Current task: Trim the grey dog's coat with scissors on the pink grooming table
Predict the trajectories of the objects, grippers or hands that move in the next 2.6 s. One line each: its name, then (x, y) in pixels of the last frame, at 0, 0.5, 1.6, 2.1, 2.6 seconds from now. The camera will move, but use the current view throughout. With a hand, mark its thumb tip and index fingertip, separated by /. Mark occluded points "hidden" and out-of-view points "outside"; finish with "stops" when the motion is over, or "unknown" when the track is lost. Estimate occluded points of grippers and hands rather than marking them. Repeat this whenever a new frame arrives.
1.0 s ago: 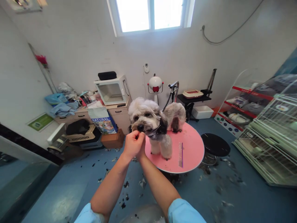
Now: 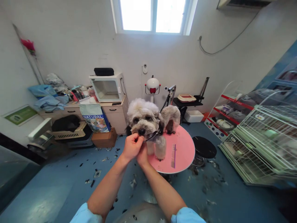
silver grooming scissors: (149, 138) (149, 139) (152, 136) (146, 138) (147, 133)
left hand: (142, 136)/(139, 144) (142, 137)/(139, 144) (141, 135)/(138, 142) (138, 130)/(137, 136) (140, 130)/(137, 137)
right hand: (136, 143)/(136, 141) (139, 144)/(143, 138) (149, 143)/(148, 138) (135, 146)/(137, 141) (134, 136)/(136, 136)

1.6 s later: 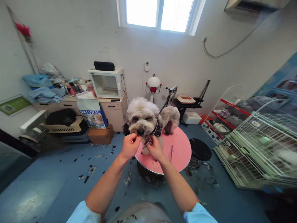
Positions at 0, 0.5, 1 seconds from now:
silver grooming scissors: (150, 137) (144, 138) (145, 133)
left hand: (140, 136)/(136, 144) (137, 130)/(135, 137) (139, 131)/(136, 138)
right hand: (147, 144)/(147, 139) (132, 146)/(135, 141) (132, 136)/(134, 136)

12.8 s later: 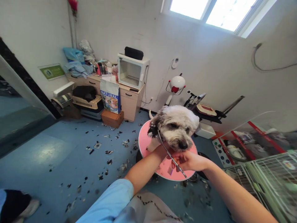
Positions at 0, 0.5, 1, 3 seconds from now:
silver grooming scissors: (171, 157) (171, 156) (165, 180) (167, 139)
grey fluffy dog: hidden hidden (172, 132) (185, 131)
right hand: (179, 170)/(171, 164) (178, 169)/(171, 162) (167, 188)/(165, 182) (154, 142)/(157, 139)

